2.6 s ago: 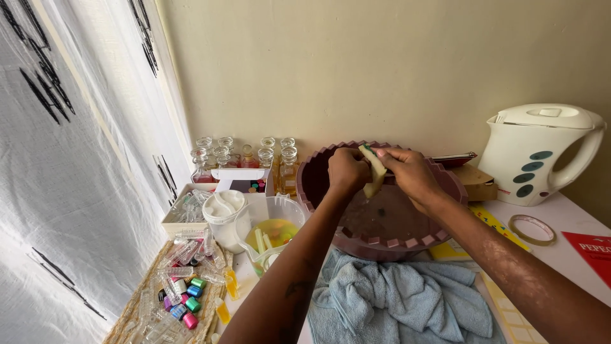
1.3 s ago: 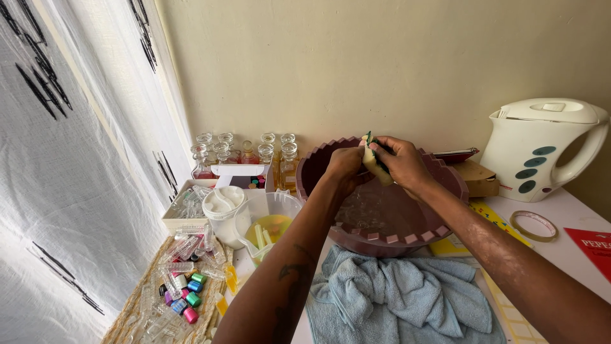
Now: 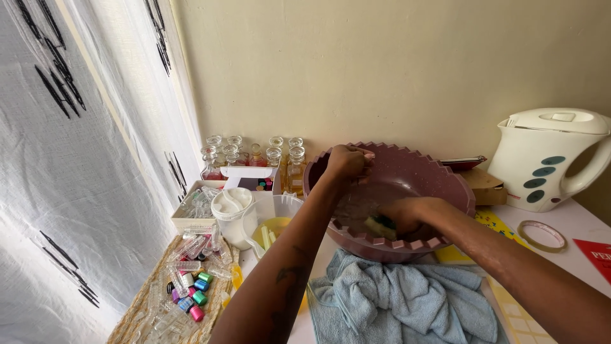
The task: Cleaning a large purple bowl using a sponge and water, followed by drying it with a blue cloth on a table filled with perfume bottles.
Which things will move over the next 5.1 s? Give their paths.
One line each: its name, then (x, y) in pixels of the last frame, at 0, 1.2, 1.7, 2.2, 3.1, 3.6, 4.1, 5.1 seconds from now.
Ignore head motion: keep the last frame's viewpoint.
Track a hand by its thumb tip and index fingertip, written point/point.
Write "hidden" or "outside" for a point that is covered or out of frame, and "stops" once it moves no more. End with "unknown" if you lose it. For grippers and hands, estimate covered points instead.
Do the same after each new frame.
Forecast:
yellow and green sponge: (382, 226) (382, 165) (384, 166) (386, 172) (383, 173) (381, 174) stops
left hand: (371, 155)/(373, 157) (374, 167)/(375, 173) (378, 165)/(378, 170) (379, 173)/(380, 174) (376, 173)/(377, 173) (376, 176)/(377, 176) (375, 174)/(375, 175) (377, 177)/(379, 180)
right hand: (401, 242)/(381, 219) (382, 165)/(384, 161) (383, 167)/(386, 162) (387, 175)/(383, 172) (393, 170)/(386, 170) (389, 171)/(381, 170) (393, 171)/(384, 173) (389, 179)/(382, 176)

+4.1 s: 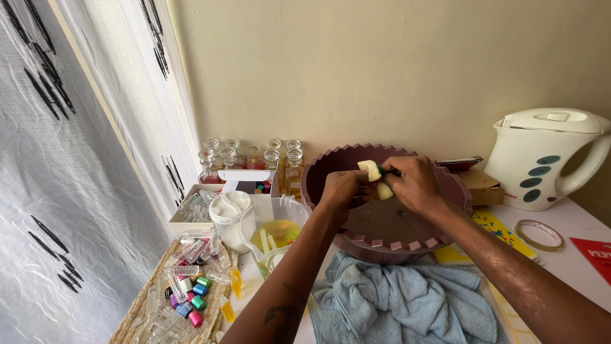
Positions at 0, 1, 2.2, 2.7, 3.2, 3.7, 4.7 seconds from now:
yellow and green sponge: (376, 178) (377, 180) (388, 218) (396, 235) (364, 178) (374, 181) (397, 226)
small clear glass vial: hidden hidden hidden (370, 185) hidden hidden (361, 176)
right hand: (388, 173)/(378, 174) (384, 180)/(377, 178) (398, 221)/(392, 216) (395, 236)/(389, 233) (365, 188)/(360, 179) (380, 178)/(375, 184) (386, 219)/(394, 221)

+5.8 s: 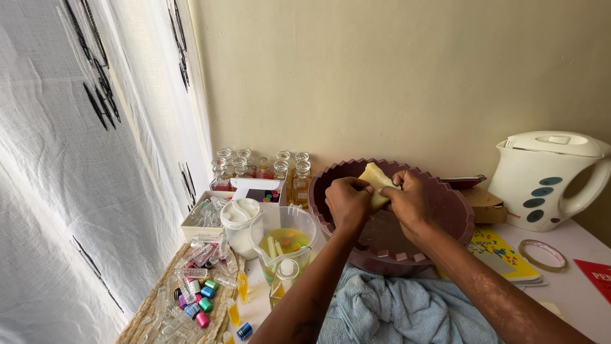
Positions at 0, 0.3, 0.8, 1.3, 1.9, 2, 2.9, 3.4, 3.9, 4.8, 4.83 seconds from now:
yellow and green sponge: (377, 183) (379, 182) (370, 176) (376, 180) (375, 190) (374, 191) (375, 193) (378, 193) (378, 194) (387, 177) (385, 176)
left hand: (369, 188)/(369, 185) (377, 190)/(377, 185) (372, 182)/(371, 178) (374, 185)/(377, 180) (364, 184)/(366, 179) (363, 184)/(365, 179) (367, 178)/(375, 173) (368, 177)/(375, 171) (355, 179)/(364, 176) (368, 175)/(366, 178) (369, 174)/(368, 177)
right hand: (381, 190)/(395, 184) (378, 195)/(371, 170) (370, 190)/(357, 172) (377, 194)/(360, 176) (381, 198)/(363, 181) (382, 199)/(365, 183) (376, 184)/(363, 171) (380, 187)/(368, 172) (389, 190)/(372, 182) (391, 173)/(388, 160) (386, 172)/(383, 160)

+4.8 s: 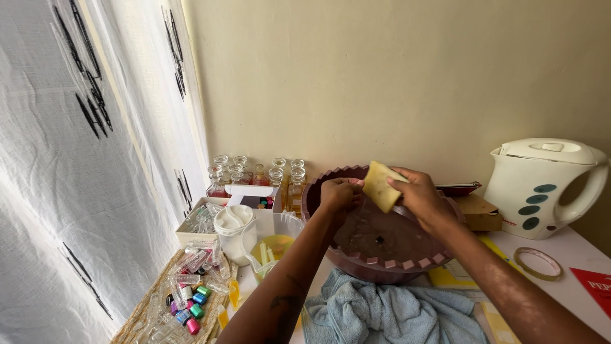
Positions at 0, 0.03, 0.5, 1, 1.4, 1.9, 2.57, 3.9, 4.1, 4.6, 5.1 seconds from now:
yellow and green sponge: (382, 185) (380, 185) (369, 185) (370, 189) (373, 194) (372, 202) (384, 207) (382, 211) (377, 206) stops
left hand: (363, 183)/(361, 186) (364, 183)/(363, 185) (361, 185)/(361, 184) (363, 185)/(363, 187) (365, 185)/(365, 190) (365, 190)/(366, 192) (364, 193)/(370, 190) (360, 190)/(366, 192) (363, 193)/(368, 196) (357, 193)/(362, 199) (359, 191)/(360, 192)
right hand: (385, 181)/(382, 169) (380, 181)/(377, 168) (365, 188)/(362, 179) (368, 187)/(367, 183) (369, 189)/(370, 185) (364, 184)/(360, 180) (369, 180)/(366, 175) (367, 194)/(367, 197) (371, 203)/(369, 199) (367, 201)/(365, 192) (367, 197)/(366, 194)

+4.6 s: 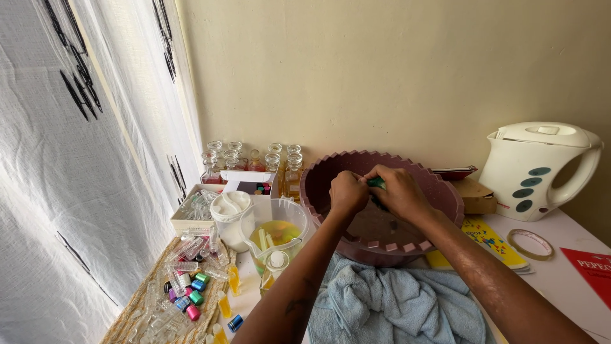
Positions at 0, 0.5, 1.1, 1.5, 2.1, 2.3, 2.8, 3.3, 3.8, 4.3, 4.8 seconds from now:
yellow and green sponge: (378, 189) (379, 191) (381, 194) (382, 188) (384, 187) (383, 187) (385, 188) (395, 191) (403, 196) (402, 193) (397, 190)
left hand: (361, 180)/(366, 186) (364, 178)/(364, 179) (364, 180)/(366, 188) (362, 177)/(364, 183) (364, 166)/(365, 179) (362, 164)/(365, 180) (365, 168)/(370, 187) (367, 165)/(372, 185) (376, 161)/(370, 183) (370, 161)/(377, 188) (374, 167)/(376, 183)
right hand: (371, 188)/(369, 179) (371, 184)/(370, 181) (365, 189)/(368, 179) (367, 180)/(366, 175) (369, 176)/(367, 171) (368, 177)/(365, 174) (370, 178)/(368, 175) (374, 178)/(372, 174) (378, 171)/(380, 174) (381, 171)/(378, 166) (376, 186)/(380, 175)

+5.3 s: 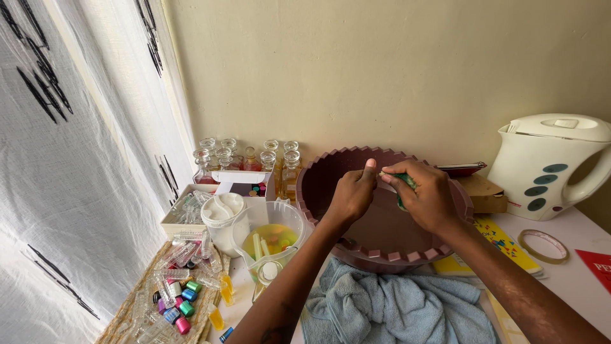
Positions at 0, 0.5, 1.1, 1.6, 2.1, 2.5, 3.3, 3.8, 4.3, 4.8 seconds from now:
yellow and green sponge: (404, 188) (407, 190) (395, 191) (397, 199) (394, 195) (401, 188) (402, 194) (401, 199) (408, 231) (391, 192)
left hand: (370, 160)/(376, 195) (376, 162)/(371, 195) (363, 157)/(368, 192) (366, 159)/(371, 191) (371, 156)/(374, 182) (372, 162)/(382, 179) (379, 173)/(381, 180) (374, 174)/(378, 180) (366, 187)/(370, 191) (353, 189)/(362, 192)
right hand: (388, 175)/(385, 172) (386, 177)/(382, 174) (376, 180)/(372, 174) (374, 182)/(376, 179) (372, 180)/(369, 171) (383, 173)/(381, 166) (388, 180)/(383, 176) (379, 180)/(375, 175) (414, 240)/(409, 229) (394, 201)/(385, 170)

